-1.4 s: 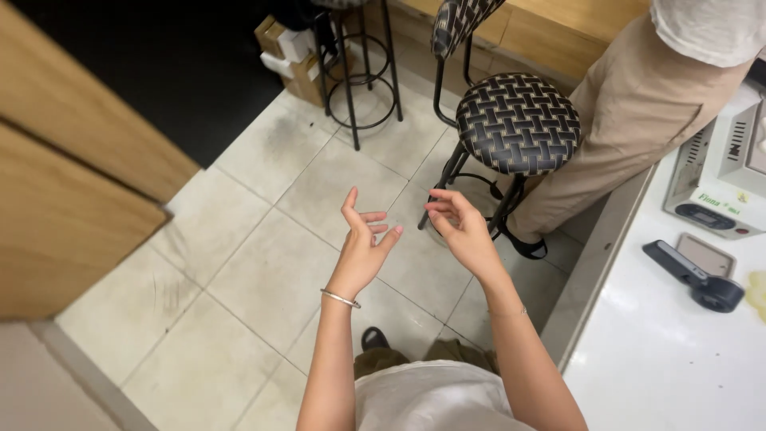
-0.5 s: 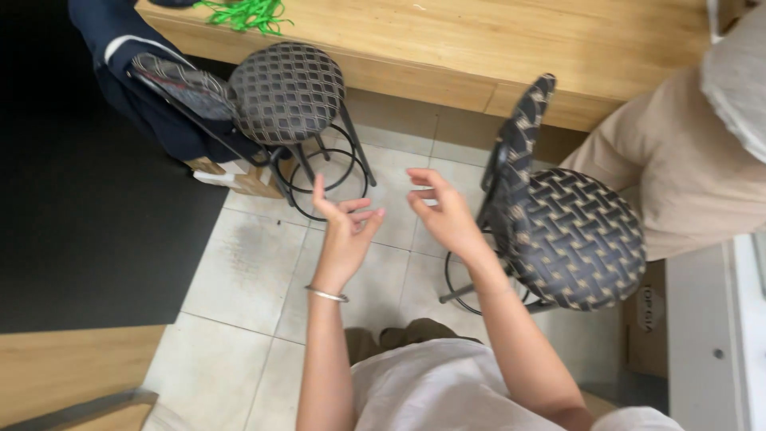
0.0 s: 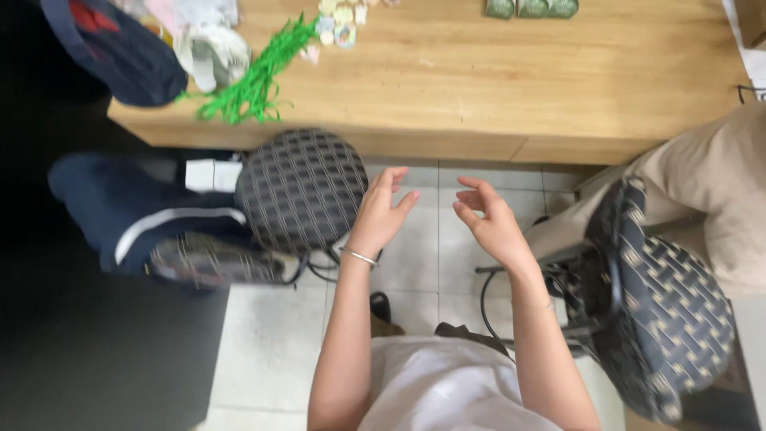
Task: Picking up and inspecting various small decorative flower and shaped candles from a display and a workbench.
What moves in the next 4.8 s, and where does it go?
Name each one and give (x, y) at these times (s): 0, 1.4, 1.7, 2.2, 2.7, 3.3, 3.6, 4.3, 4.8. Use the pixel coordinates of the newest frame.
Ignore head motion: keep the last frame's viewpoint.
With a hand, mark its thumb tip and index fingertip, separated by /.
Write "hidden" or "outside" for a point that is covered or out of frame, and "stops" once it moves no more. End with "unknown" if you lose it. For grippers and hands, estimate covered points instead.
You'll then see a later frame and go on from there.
pale pink figurine candle: (310, 54) (314, 45) (316, 40) outside outside outside outside outside outside
left hand: (418, 195)/(404, 172) (325, 70)/(299, 54) (325, 60)/(288, 52) outside outside outside outside outside outside
right hand: (458, 206)/(461, 179) (447, 27)/(443, 24) (440, 34)/(435, 29) outside outside outside outside outside outside

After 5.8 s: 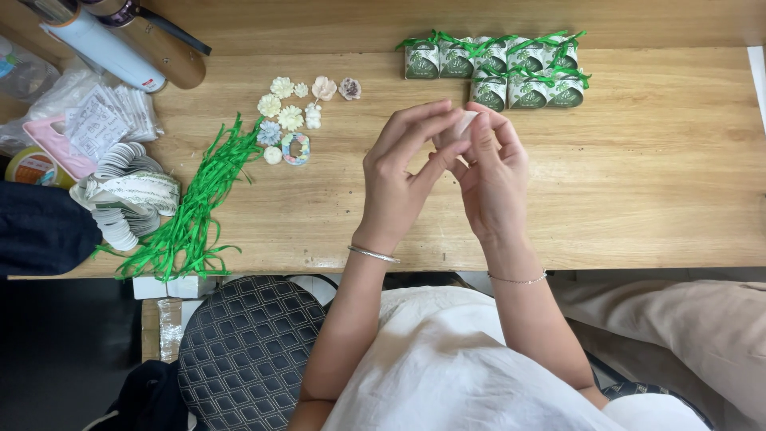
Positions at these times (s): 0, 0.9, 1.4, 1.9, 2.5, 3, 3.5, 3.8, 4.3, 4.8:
pale pink figurine candle: (461, 127) (458, 123) (437, 122) (370, 129) (253, 331) outside outside outside outside outside
left hand: (465, 144)/(456, 110) (430, 134)/(456, 132) (396, 124)/(442, 125) (372, 163)/(325, 135) (301, 337)/(202, 364) outside outside outside outside outside
right hand: (486, 119)/(471, 105) (445, 144)/(472, 81) (420, 145)/(447, 79) (377, 136)/(368, 95) (271, 275)/(225, 303) outside outside outside outside outside

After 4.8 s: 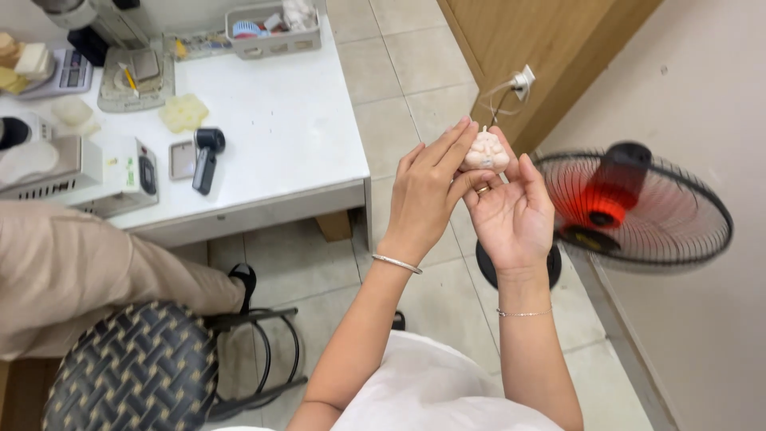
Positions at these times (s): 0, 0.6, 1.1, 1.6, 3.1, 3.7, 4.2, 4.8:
pale pink figurine candle: (485, 152) outside outside outside outside outside outside outside
left hand: (485, 175)/(472, 126) outside outside outside outside outside outside outside
right hand: (527, 157)/(492, 130) outside outside outside outside outside outside outside

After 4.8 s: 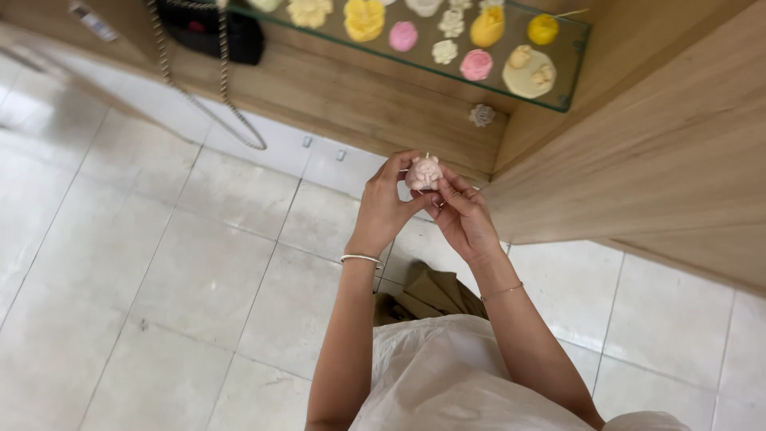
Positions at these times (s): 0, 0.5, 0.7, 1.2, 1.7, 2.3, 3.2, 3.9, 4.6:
pale pink figurine candle: (424, 174) (468, 148) (469, 148) (468, 148) (469, 146) (469, 146) hidden hidden hidden
left hand: (436, 199)/(418, 153) (473, 162)/(468, 135) (472, 160)/(469, 138) (471, 159)/(468, 142) (471, 165)/(468, 143) (512, 240)/(514, 235) outside outside outside
right hand: (446, 181)/(434, 165) (488, 160)/(478, 154) (484, 163)/(473, 160) (481, 186)/(474, 180) (480, 183)/(472, 175) (547, 249)/(546, 236) outside outside outside

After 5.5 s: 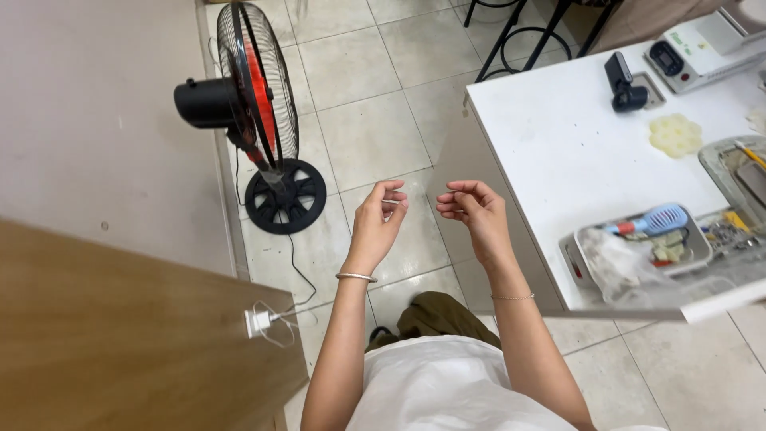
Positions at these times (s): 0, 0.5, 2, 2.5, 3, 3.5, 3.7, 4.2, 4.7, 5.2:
left hand: (405, 202)/(401, 185) (381, 42)/(375, 26) outside outside outside outside outside outside outside outside
right hand: (461, 191)/(450, 186) (425, 26)/(417, 23) outside outside unknown

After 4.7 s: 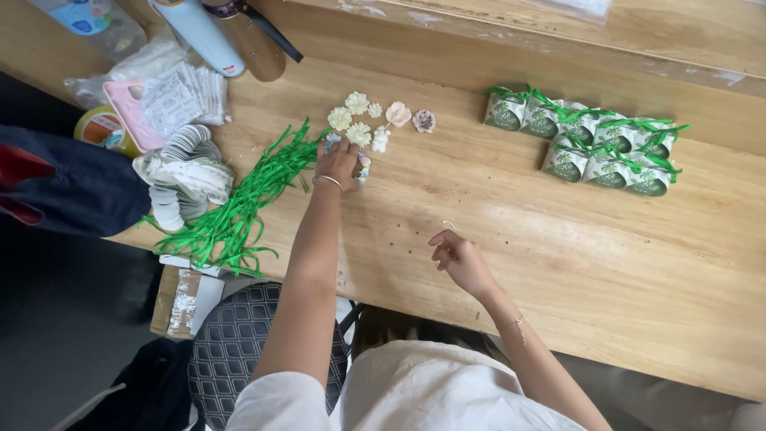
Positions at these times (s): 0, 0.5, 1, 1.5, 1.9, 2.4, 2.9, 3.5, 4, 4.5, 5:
blue floral ring candle: (360, 168) (380, 162) (485, 213) (508, 219) (498, 192) (481, 171) (474, 176) (467, 202) (496, 249) (496, 234) (401, 333)
left hand: (355, 187)/(356, 149) (391, 181)/(375, 141) (495, 249)/(485, 182) (532, 259)/(505, 177) (503, 216)/(473, 154) (432, 175)/(457, 142) (420, 167)/(457, 159) (432, 164)/(491, 173) (476, 186)/(522, 233) (453, 229)/(482, 196) (356, 346)/(377, 293)
right hand: (442, 251)/(432, 245) (446, 248)/(434, 239) (526, 205)/(500, 165) (566, 204)/(500, 181) (583, 213)/(525, 177) (573, 238)/(530, 181) (552, 268)/(550, 188) (563, 267)/(590, 216) (472, 285)/(546, 221) (462, 262)/(544, 217) (430, 362)/(427, 286)

